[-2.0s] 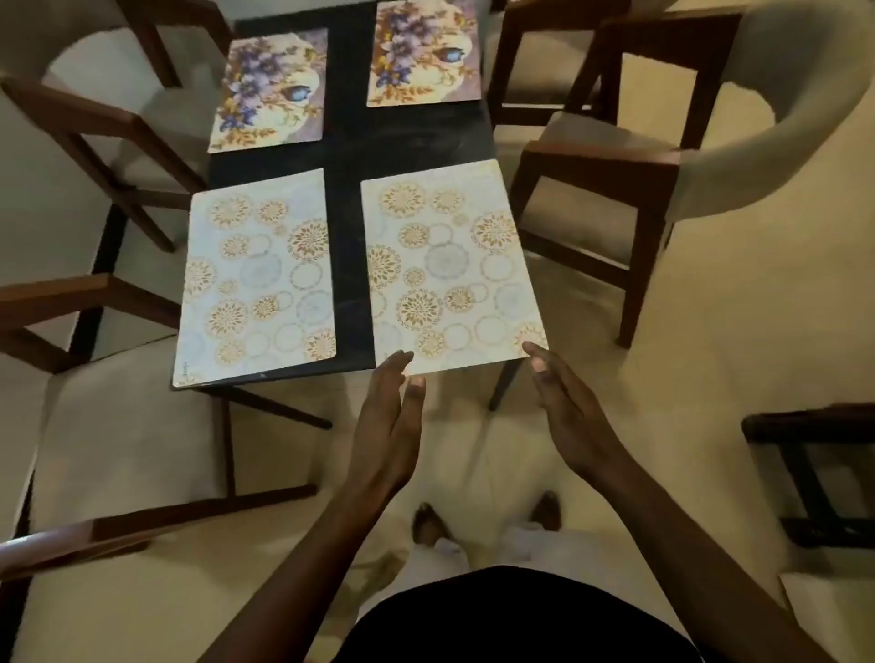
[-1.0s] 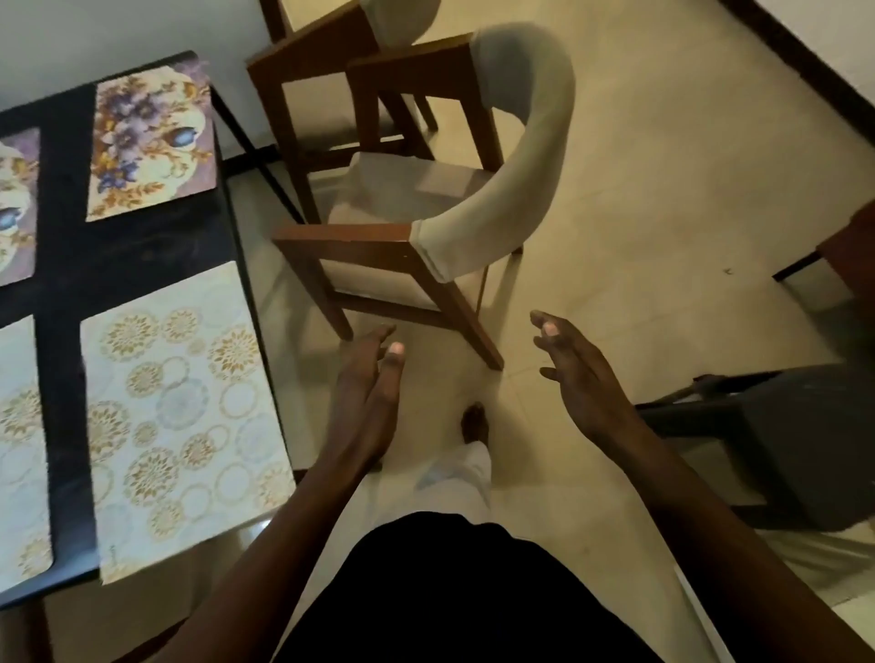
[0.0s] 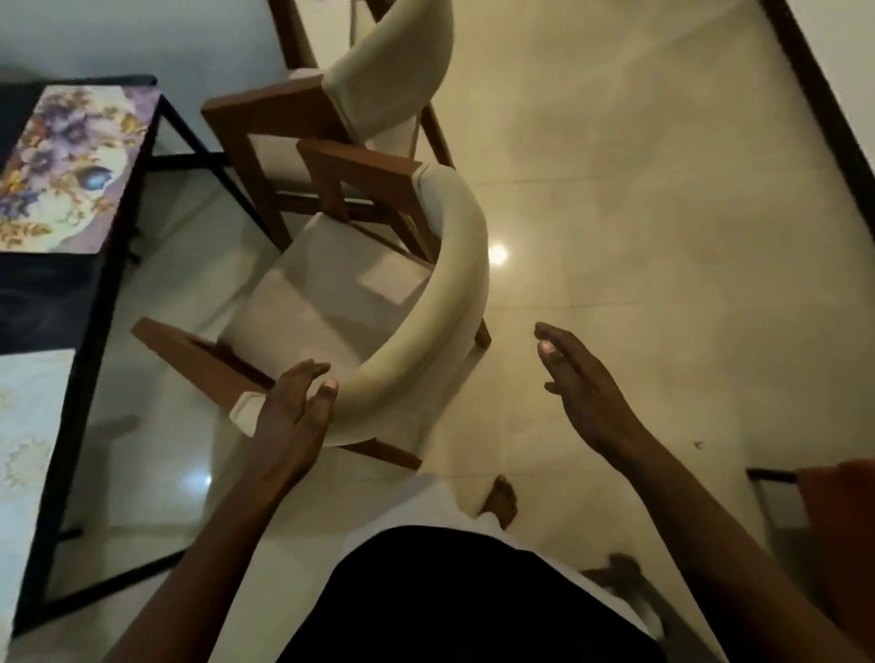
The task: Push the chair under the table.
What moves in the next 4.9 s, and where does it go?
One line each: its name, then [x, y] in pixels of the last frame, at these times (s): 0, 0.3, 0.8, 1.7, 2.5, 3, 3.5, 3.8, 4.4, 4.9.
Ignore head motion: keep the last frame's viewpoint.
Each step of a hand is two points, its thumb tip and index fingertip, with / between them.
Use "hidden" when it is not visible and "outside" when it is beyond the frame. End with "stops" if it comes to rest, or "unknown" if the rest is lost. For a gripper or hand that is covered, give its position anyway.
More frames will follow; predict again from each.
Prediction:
wooden armchair with beige upholstery: [342, 308] [340, 318] [355, 322] [356, 323] [351, 380] [342, 419] [328, 434] [326, 435] [320, 436] [316, 437]
left hand: [327, 382]/[329, 366] [321, 395]/[318, 391] [294, 399]/[224, 409] [277, 397]/[256, 416] [322, 505]/[306, 530] [345, 559]/[335, 584] [317, 590]/[307, 620] [305, 592]/[301, 632] [296, 597]/[286, 642] [296, 594]/[285, 631]
right hand: [544, 342]/[535, 322] [476, 266]/[485, 228] [430, 222]/[445, 166] [422, 199]/[424, 188] [388, 244]/[386, 233] [355, 278]/[353, 265] [332, 295]/[328, 278] [335, 297]/[336, 283] [326, 300]/[325, 282] [318, 298]/[314, 285]

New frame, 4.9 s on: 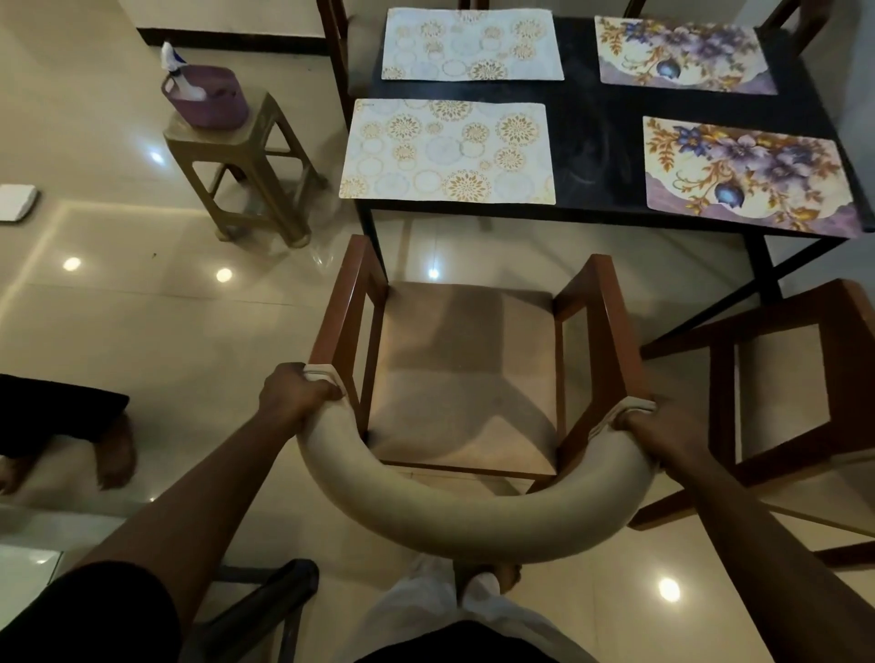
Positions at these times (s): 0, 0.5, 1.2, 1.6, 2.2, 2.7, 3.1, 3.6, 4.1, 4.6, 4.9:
wooden armchair with beige upholstery: [465, 385] [463, 388] [445, 371] stops
wooden armchair with beige upholstery: [793, 396] [793, 396] [793, 396] [793, 396] outside outside outside outside outside outside outside
left hand: [342, 389]/[318, 377] [338, 387]/[309, 377] [573, 493]/[560, 459] [809, 561]/[773, 512] outside outside outside outside [872, 457]/[820, 437] [797, 463]/[746, 444] [762, 459]/[716, 443]
right hand: [614, 417]/[629, 411] [608, 412]/[633, 415] [646, 531]/[646, 482] outside outside outside outside outside outside outside outside

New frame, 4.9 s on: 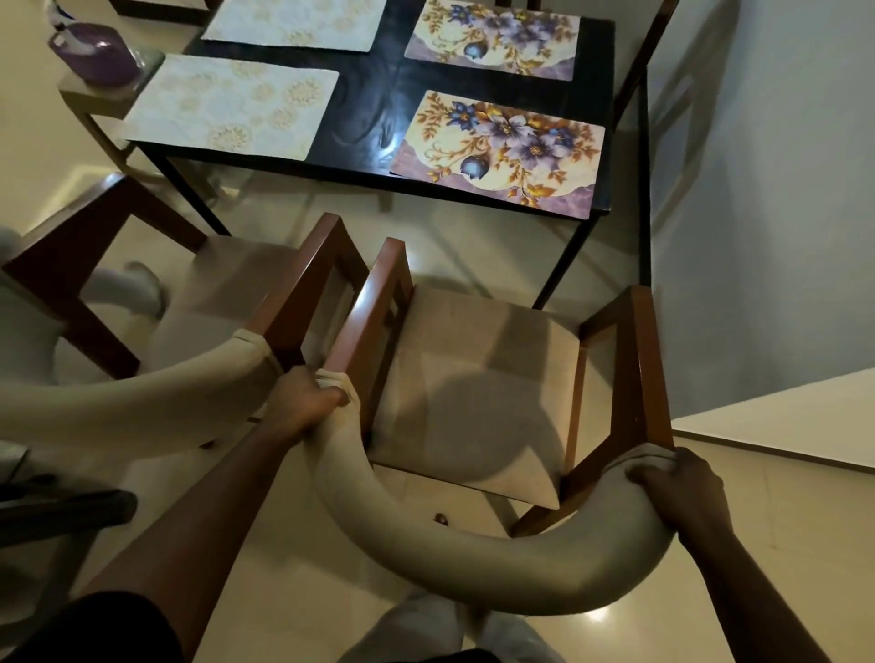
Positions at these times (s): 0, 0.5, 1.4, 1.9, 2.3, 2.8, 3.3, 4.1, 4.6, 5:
wooden armchair with beige upholstery: [476, 403] [462, 389] [452, 380] stops
left hand: [345, 395]/[324, 379] [326, 380]/[308, 369] [313, 362]/[289, 353] [308, 361]/[291, 350] [309, 354]/[296, 354] [317, 389]/[275, 358] [345, 531]/[308, 464] outside outside outside
right hand: [633, 465]/[655, 459] [608, 442]/[631, 435] [581, 420]/[612, 409] [583, 414]/[616, 399] [583, 414]/[614, 400] [573, 438]/[612, 405] [512, 556]/[571, 505] outside outside outside

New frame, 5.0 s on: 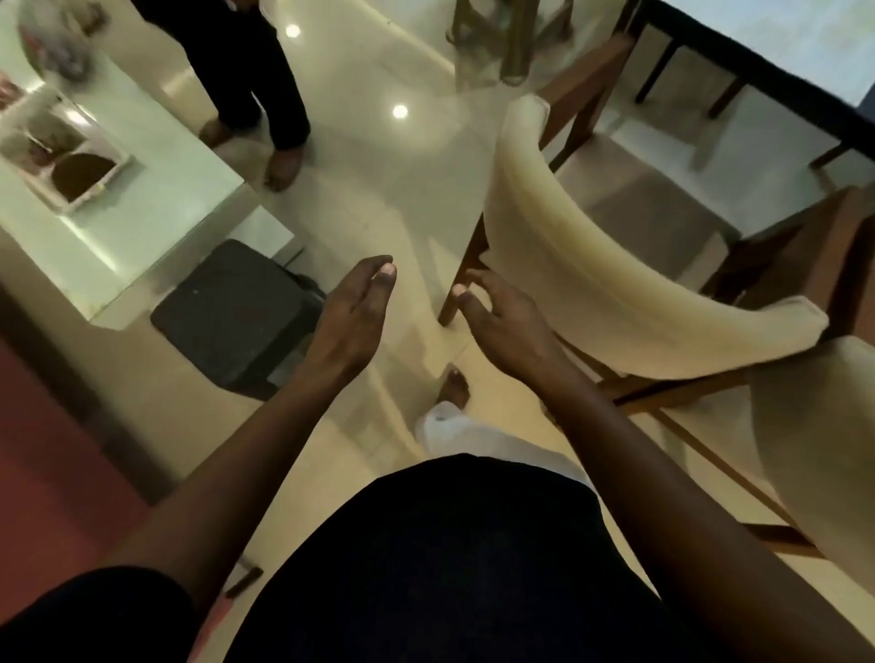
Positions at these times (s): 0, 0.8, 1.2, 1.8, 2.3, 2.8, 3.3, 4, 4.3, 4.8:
left hand: [386, 263]/[394, 256] outside outside outside outside outside outside outside outside outside
right hand: [460, 284]/[469, 268] outside outside outside outside outside outside outside outside outside

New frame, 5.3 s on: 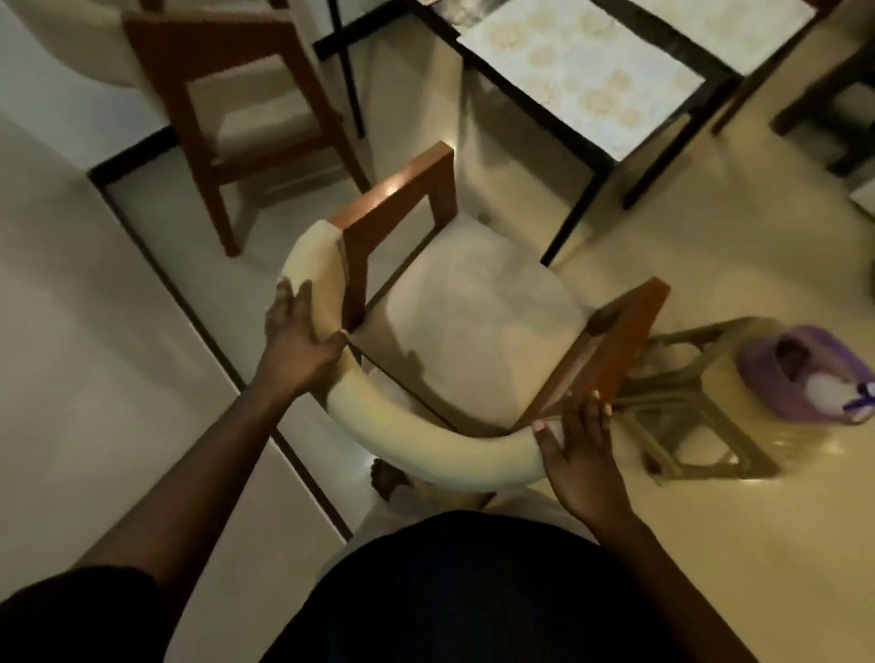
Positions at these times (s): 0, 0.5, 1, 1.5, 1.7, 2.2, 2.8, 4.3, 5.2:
wooden armchair with beige upholstery: [465, 328] [470, 331] [467, 335] [469, 336] [469, 336] [435, 303] [416, 265] [417, 245] [436, 246]
left hand: [345, 336]/[305, 280] [334, 283]/[298, 237] [348, 245]/[342, 233] [349, 252]/[346, 236] [347, 250]/[347, 235] [315, 189]/[318, 177] [297, 134]/[301, 119] [275, 139]/[253, 107] [233, 133]/[265, 129]
right hand: [542, 425]/[568, 400] [550, 411]/[612, 407] [556, 397]/[583, 418] [551, 403]/[575, 420] [552, 408]/[575, 422] [484, 357]/[506, 372] [442, 294]/[465, 311] [435, 259]/[460, 284] [266, 168]/[312, 176]

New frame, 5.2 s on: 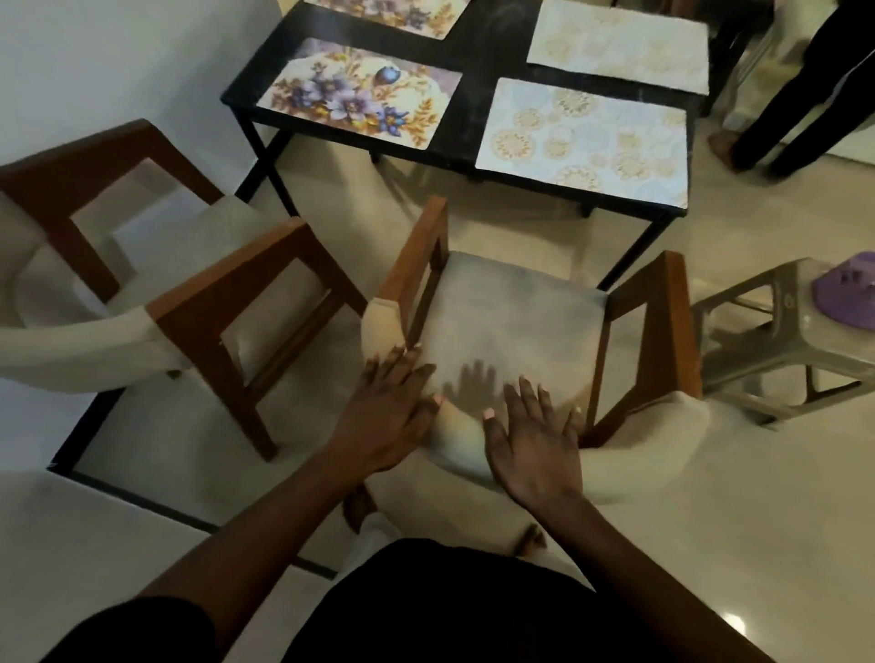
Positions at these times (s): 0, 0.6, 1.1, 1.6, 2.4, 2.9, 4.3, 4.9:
wooden armchair with beige upholstery: [205, 280] [205, 280] [205, 280] [229, 295] [246, 310] [251, 312] [327, 319] [331, 320]
left hand: [432, 395]/[429, 364] [226, 334]/[227, 305] [54, 296]/[53, 274] outside outside outside [101, 245]/[95, 238] [111, 245]/[106, 240]
right hand: [490, 412]/[507, 385] [281, 335]/[310, 309] [145, 307]/[176, 280] [66, 315]/[131, 299] [104, 307]/[176, 292] [131, 310]/[167, 320] [307, 299]/[339, 292] [321, 295]/[358, 287]

